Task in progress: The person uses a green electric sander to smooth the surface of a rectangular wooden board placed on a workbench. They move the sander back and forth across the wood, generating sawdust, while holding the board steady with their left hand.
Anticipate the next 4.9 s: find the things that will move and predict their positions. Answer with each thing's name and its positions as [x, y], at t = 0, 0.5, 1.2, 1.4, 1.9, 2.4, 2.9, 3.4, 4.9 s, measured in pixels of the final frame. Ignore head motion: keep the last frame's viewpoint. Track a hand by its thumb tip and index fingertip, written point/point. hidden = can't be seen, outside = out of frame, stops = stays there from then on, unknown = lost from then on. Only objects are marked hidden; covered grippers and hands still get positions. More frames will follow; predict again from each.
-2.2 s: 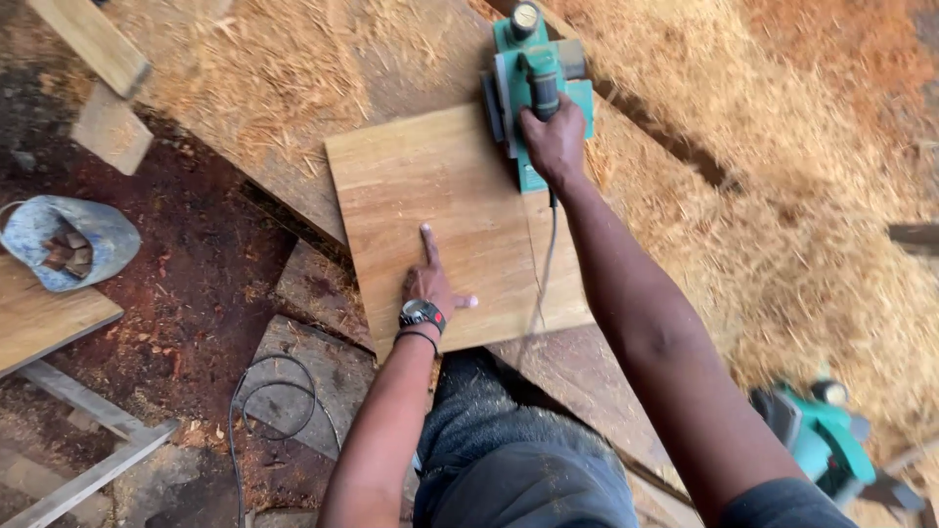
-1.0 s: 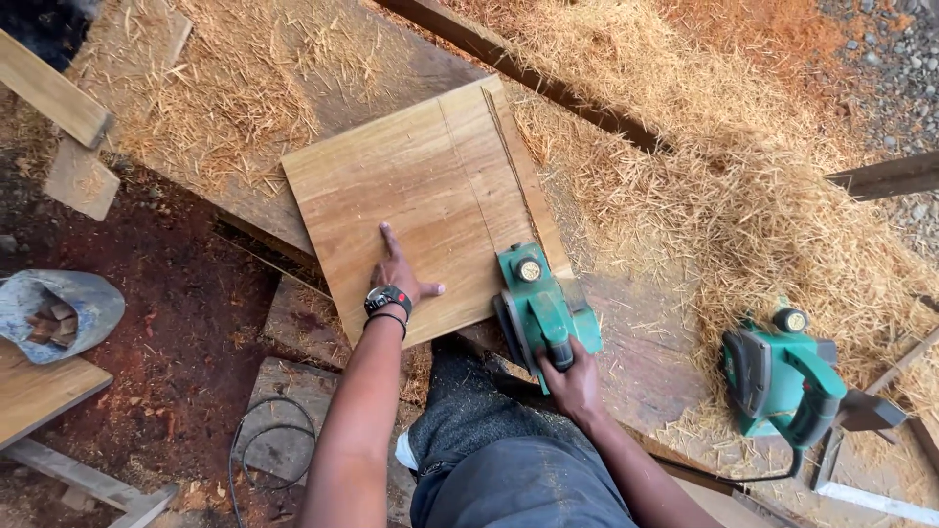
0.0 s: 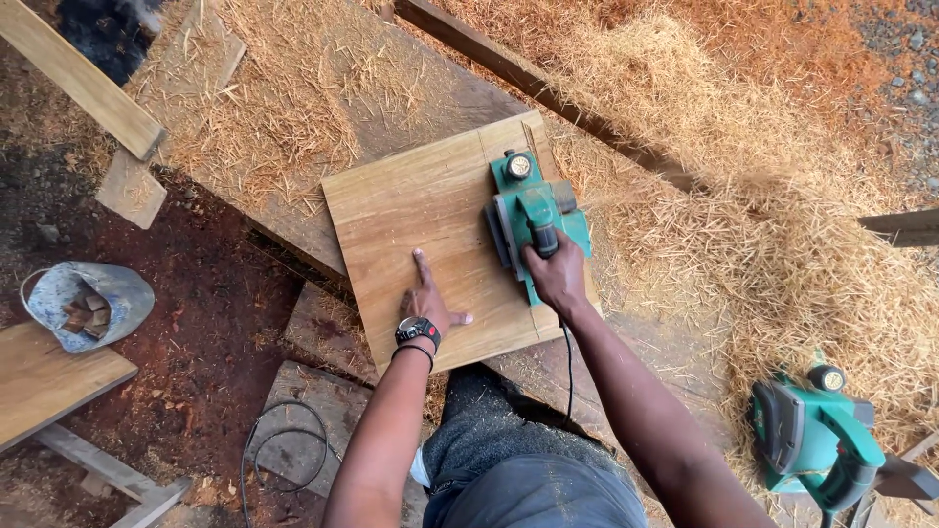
green electric planer: [534, 223] [520, 165] [514, 139] [526, 181] [560, 317] [568, 345] [549, 277] [528, 210] [533, 214]
right hand: [527, 245]/[538, 250] [512, 185]/[522, 188] [507, 155]/[516, 155] [519, 202]/[529, 201] [544, 350]/[561, 348] [560, 382]/[571, 380] [540, 308]/[550, 309] [522, 235]/[534, 237] [539, 211]/[538, 244]

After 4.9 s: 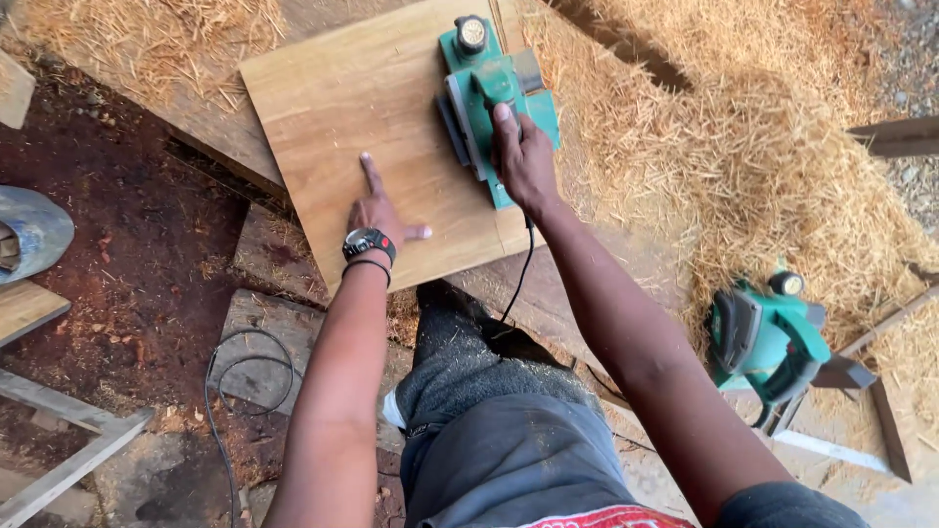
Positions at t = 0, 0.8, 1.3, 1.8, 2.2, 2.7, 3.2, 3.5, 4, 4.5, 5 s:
green electric planer: [494, 107] [534, 270] [516, 203] [502, 138] [524, 229] [526, 263] [515, 210] [505, 172] [504, 160] [530, 272] [512, 205]
right hand: [501, 102]/[500, 145] [544, 300]/[542, 313] [523, 219]/[520, 247] [508, 135]/[506, 177] [535, 249]/[528, 279] [538, 293]/[531, 307] [525, 228]/[518, 255] [511, 184]/[513, 219] [514, 166]/[511, 202] [546, 304]/[538, 319] [523, 224]/[518, 253]

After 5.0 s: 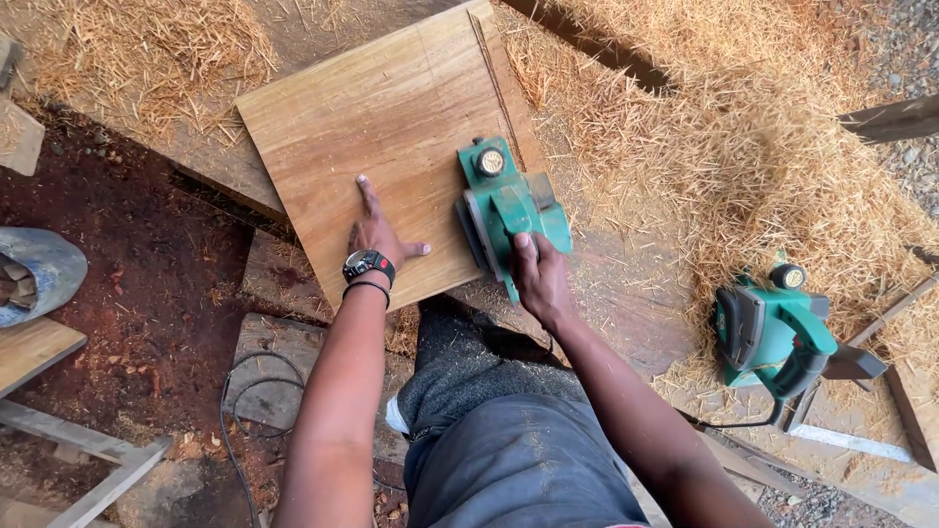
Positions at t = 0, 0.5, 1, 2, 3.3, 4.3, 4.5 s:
green electric planer: [509, 214] [488, 146] [519, 244] [505, 208] [510, 257] [503, 212] [530, 282]
right hand: [521, 232]/[518, 261] [496, 145]/[497, 184] [534, 265]/[528, 292] [514, 222]/[514, 250] [519, 288]/[517, 304] [513, 227]/[511, 261] [543, 317]/[540, 334]

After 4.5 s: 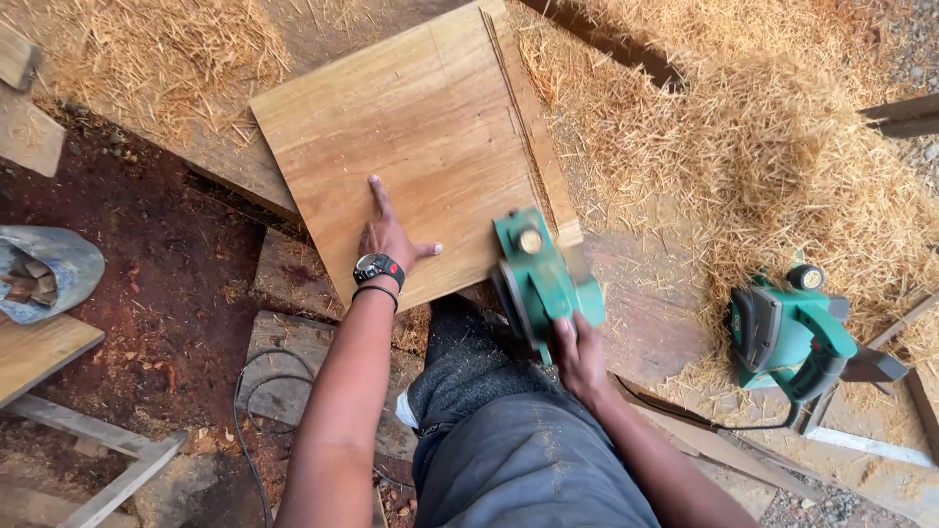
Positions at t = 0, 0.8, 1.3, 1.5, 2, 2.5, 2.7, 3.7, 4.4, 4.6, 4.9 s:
green electric planer: [544, 283] [507, 182] [485, 111] [478, 91] [463, 36] [452, 2] [490, 120] [475, 94] [453, 21] [447, 2] [533, 154]
right hand: [559, 318]/[554, 335] [516, 192]/[520, 225] [490, 105]/[493, 150] [482, 77]/[487, 127] [470, 12]/[467, 75] outside/[471, 43] [505, 128]/[499, 171] [485, 91]/[485, 138] outside/[458, 58] outside/[469, 34] [518, 179]/[541, 186]

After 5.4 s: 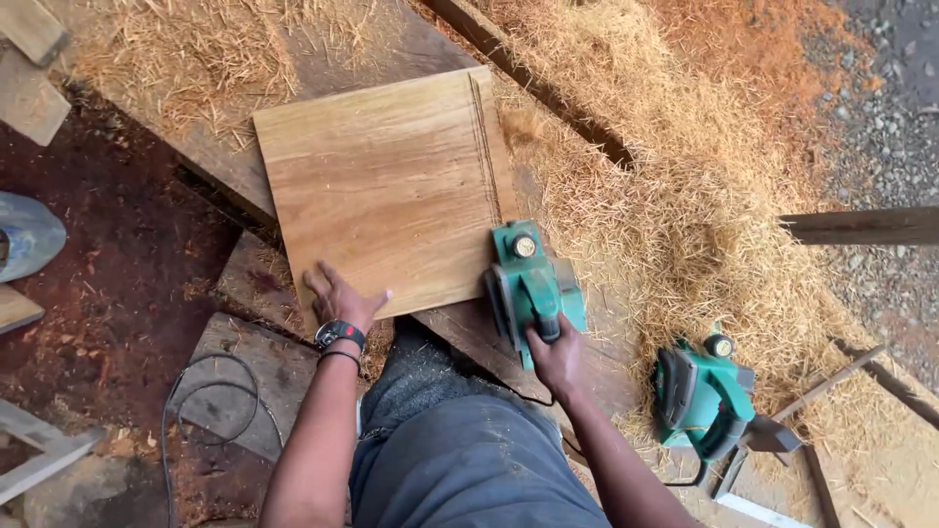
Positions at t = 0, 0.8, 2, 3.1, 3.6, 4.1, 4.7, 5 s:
green electric planer: [533, 293] [491, 127] [537, 301] [495, 109] [504, 128] [531, 292] [518, 237] [505, 181]
left hand: [388, 293]/[320, 255] [392, 315]/[324, 273] [402, 320]/[417, 281] [398, 325]/[413, 285] [394, 307]/[364, 302] [403, 293]/[349, 298] stops
right hand: [527, 327]/[536, 326] [483, 139]/[492, 145] [534, 338]/[545, 341] [490, 119]/[498, 124] [491, 145]/[501, 148] [518, 318]/[534, 323] [510, 265]/[523, 267] [499, 201]/[509, 204]

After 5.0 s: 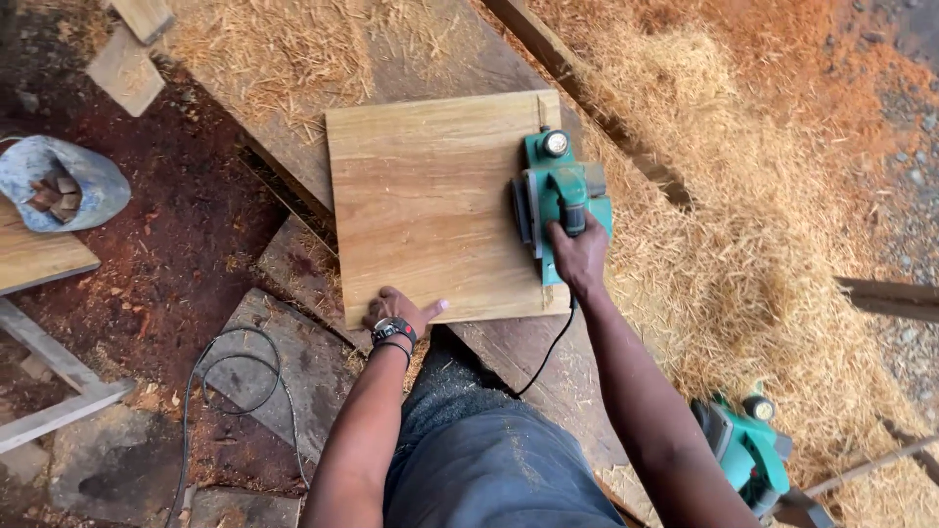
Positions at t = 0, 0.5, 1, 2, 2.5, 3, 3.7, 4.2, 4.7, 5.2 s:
green electric planer: [560, 204] [560, 100] [571, 158] [573, 283] [568, 182] [564, 94] [572, 200] [573, 341] [568, 258] [560, 162]
right hand: [552, 223]/[561, 227] [558, 104]/[562, 111] [564, 170]/[569, 175] [562, 309]/[573, 312] [559, 198]/[567, 204] [558, 96]/[564, 105] [558, 217]/[570, 223] [559, 375]/[572, 380] [555, 282]/[565, 287] [549, 175]/[557, 177]

